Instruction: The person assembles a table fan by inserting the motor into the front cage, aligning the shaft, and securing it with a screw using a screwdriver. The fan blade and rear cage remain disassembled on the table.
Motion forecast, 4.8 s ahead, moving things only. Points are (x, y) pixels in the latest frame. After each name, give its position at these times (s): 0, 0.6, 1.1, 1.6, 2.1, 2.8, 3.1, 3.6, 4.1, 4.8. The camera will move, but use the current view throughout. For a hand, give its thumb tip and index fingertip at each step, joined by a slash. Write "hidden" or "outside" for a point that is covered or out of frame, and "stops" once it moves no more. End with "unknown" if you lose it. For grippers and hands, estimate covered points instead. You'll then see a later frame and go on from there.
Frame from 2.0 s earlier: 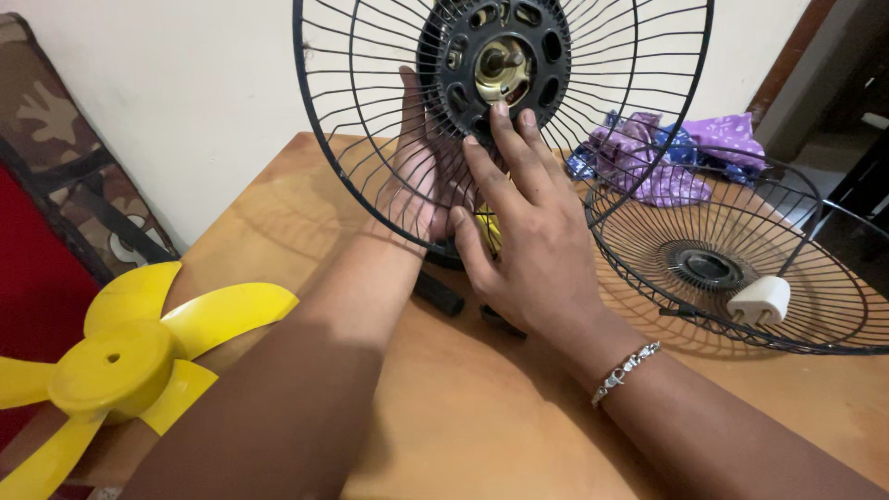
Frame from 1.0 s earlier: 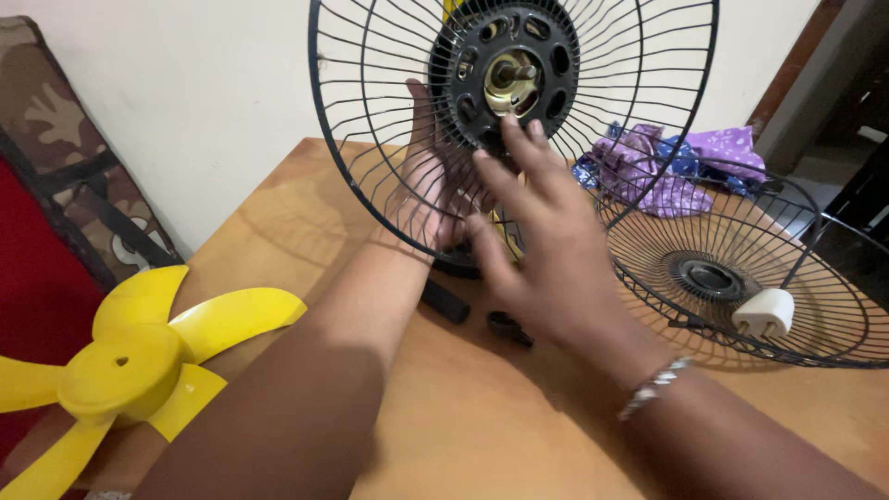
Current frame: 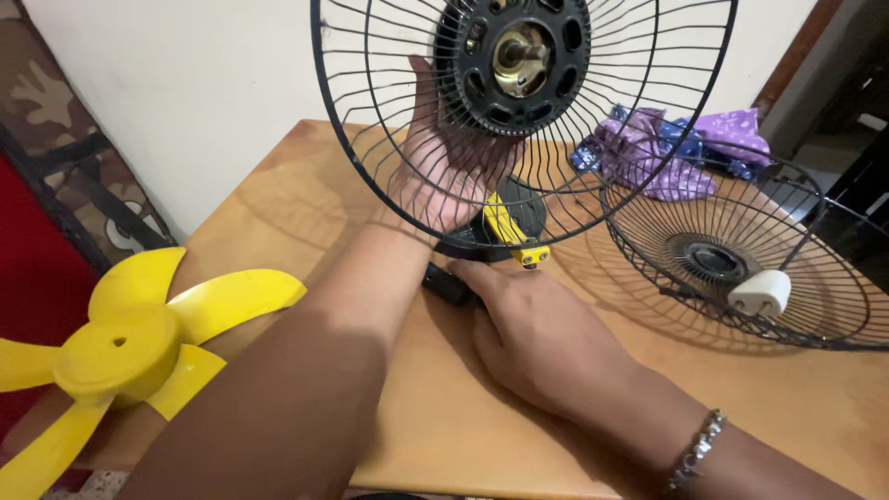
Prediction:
small metal screw: hidden (449, 279) (555, 163) (542, 110) (523, 116) (519, 118) (521, 113) (550, 113) (527, 268) hidden
left hand: (413, 63)/(498, 71) (413, 60)/(498, 69) (421, 60)/(498, 63) (433, 56)/(507, 51) (432, 59)/(505, 55) (431, 64)/(501, 57) (429, 65)/(501, 56) (431, 66)/(499, 59) (424, 73)/(496, 77) (433, 69)/(503, 58)
right hand: (475, 309)/(458, 271) (491, 330)/(481, 304) (565, 175)/(565, 167) (549, 116)/(557, 109) (527, 125)/(537, 120) (527, 127)/(538, 126) (523, 125)/(540, 122) (560, 115)/(570, 118) (534, 276)/(528, 257) (518, 139)/(533, 153)

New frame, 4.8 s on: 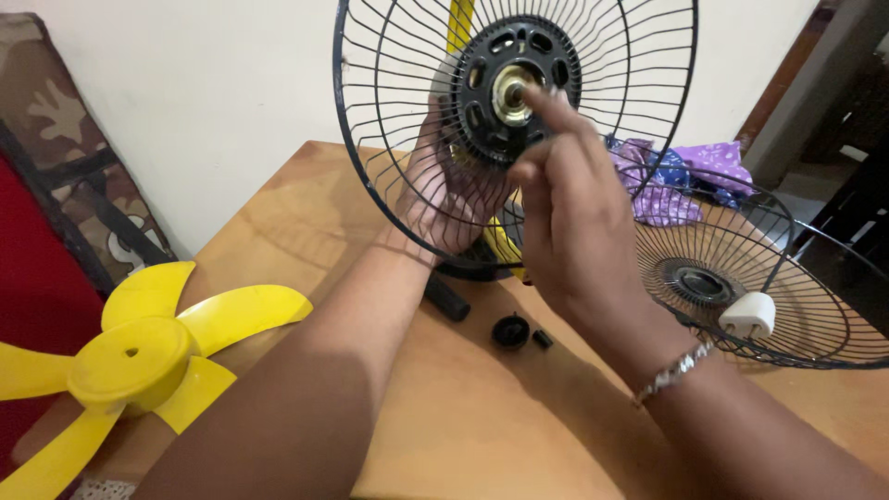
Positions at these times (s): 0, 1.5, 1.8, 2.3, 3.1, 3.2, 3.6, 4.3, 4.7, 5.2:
black fan motor with metal shaft: (503, 100) (496, 89) stops
left hand: (434, 95)/(499, 86) (432, 93)/(493, 80) (416, 79)/(489, 69) (415, 72)/(504, 72) (427, 78)/(517, 82) (428, 76)/(518, 76) (431, 84)/(508, 87) (428, 86)/(496, 93) (430, 85)/(495, 89) (424, 89)/(484, 92)
right hand: (515, 163)/(528, 176) (504, 146)/(514, 150) (506, 136)/(520, 144) (513, 132)/(531, 123) (500, 131)/(515, 143) (500, 131)/(515, 146) (510, 123)/(523, 127) (537, 160)/(535, 138) (530, 147)/(533, 144) (523, 146)/(523, 143)

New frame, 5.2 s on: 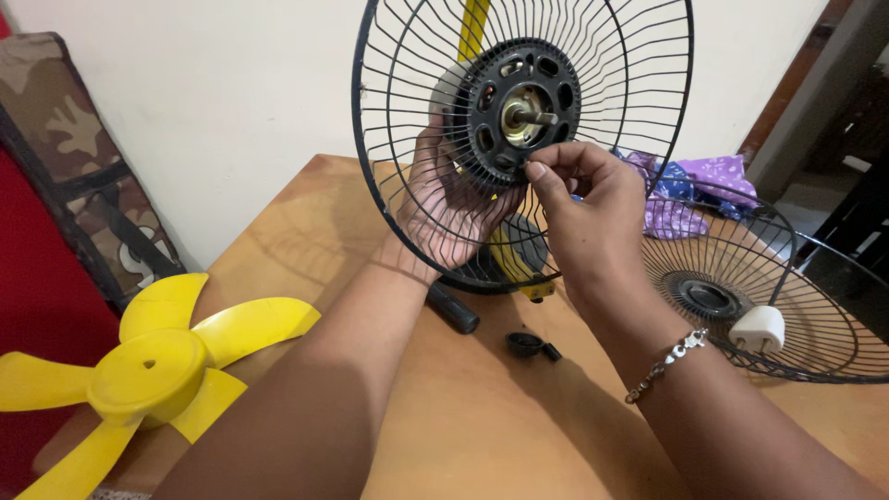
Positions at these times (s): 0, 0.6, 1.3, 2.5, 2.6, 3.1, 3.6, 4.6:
right hand: (530, 169)/(531, 166) (532, 165)/(532, 161) (529, 165)/(530, 165) (525, 161)/(571, 145) (526, 160)/(570, 144) (527, 156)/(549, 165) (526, 161)/(547, 167) (527, 165)/(555, 167)

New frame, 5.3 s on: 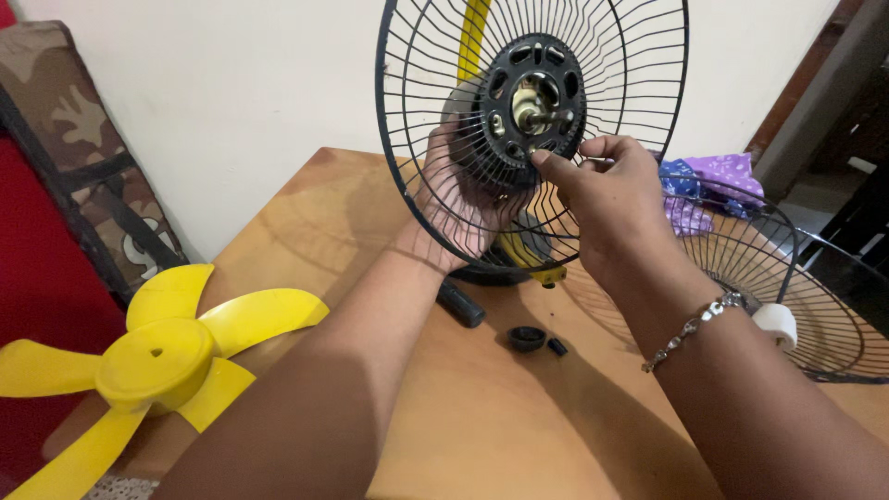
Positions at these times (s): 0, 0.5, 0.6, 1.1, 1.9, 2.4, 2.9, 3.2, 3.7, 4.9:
black fan motor with metal shaft: (506, 122) (511, 114) (511, 115) (508, 113) (456, 106) (400, 99) (345, 83) (295, 70) (229, 133) (278, 152)
left hand: (452, 109)/(516, 115) (448, 109)/(513, 111) (447, 110)/(513, 112) (444, 114)/(510, 118) (406, 111)/(471, 109) (348, 122)/(408, 98) (293, 113)/(345, 88) (235, 105)/(310, 67) (100, 131)/(246, 109) (176, 155)/(272, 130)
right hand: (541, 158)/(582, 149) (545, 159)/(579, 151) (544, 157)/(559, 145) (601, 148)/(617, 142) (543, 222)/(549, 222) (538, 229)/(547, 236) (545, 223)/(552, 234) (540, 202)/(524, 213) (354, 229)/(320, 234) (473, 308)/(466, 333)

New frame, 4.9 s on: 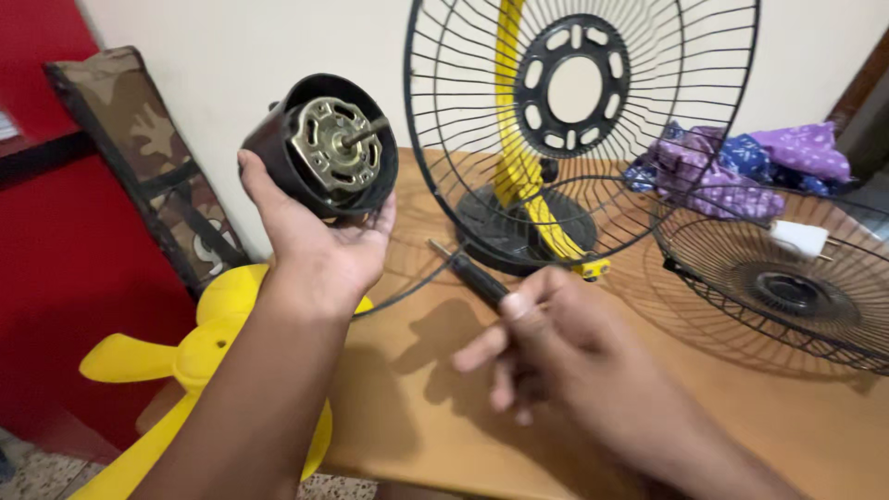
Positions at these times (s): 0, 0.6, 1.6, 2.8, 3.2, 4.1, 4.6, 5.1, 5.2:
black fan motor with metal shaft: (325, 147) (362, 46) (486, 101) (502, 102) (533, 109) (543, 98) (538, 93) (550, 97) (549, 97)
small metal screw: hidden (621, 245) (639, 247) (599, 242) (599, 245) (617, 235) (627, 230) (618, 231) (616, 232)
left hand: (237, 156)/(319, 127) (296, 38)/(391, 14) (418, 97)/(489, 76) (443, 119)/(514, 98) (486, 119)/(534, 105) (481, 108)/(547, 103) (474, 113)/(541, 109) stops
right hand: (518, 292)/(511, 317) (627, 245)/(598, 225) (649, 256)/(644, 251) (600, 250)/(611, 240) (603, 252)/(610, 243) (671, 237)/(653, 234) (631, 235)/(635, 231) (626, 236)/(622, 227) (625, 236)/(623, 227)

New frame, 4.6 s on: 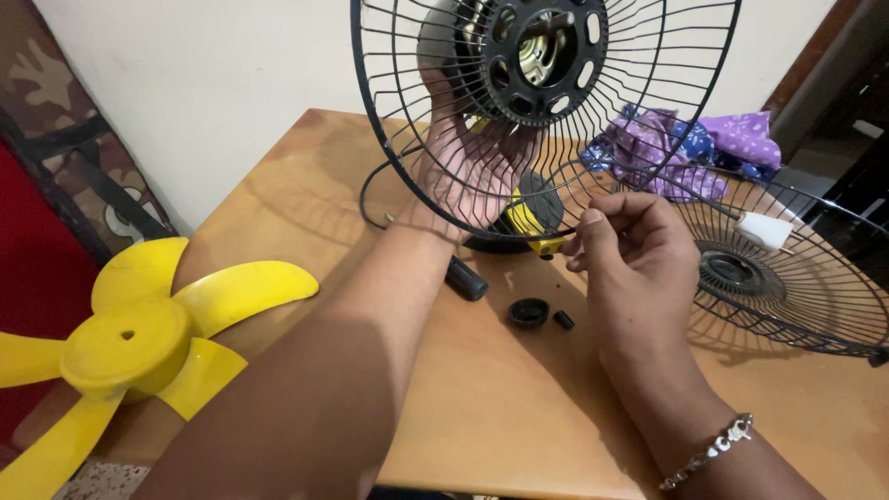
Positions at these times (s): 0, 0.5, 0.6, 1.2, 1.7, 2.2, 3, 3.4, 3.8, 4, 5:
black fan motor with metal shaft: (500, 56) (513, 60) (512, 61) (515, 62) (517, 63) (522, 62) stops
small metal screw: (586, 207) (577, 208) (576, 208) (576, 209) (573, 211) (573, 210) (572, 210) (575, 204) (576, 126) (560, 114) (555, 108)
left hand: (430, 73)/(502, 75) (435, 74)/(509, 79) (432, 73)/(507, 79) (432, 79)/(506, 86) (433, 78)/(512, 88) (447, 73)/(501, 70) stops
right hand: (590, 212)/(594, 208) (586, 213)/(582, 203) (584, 213)/(582, 204) (584, 213)/(580, 203) (581, 216)/(578, 205) (579, 216)/(576, 205) (579, 217)/(575, 204) (579, 207)/(583, 201) (577, 129)/(576, 132) (565, 117)/(564, 116) (557, 116)/(557, 113)

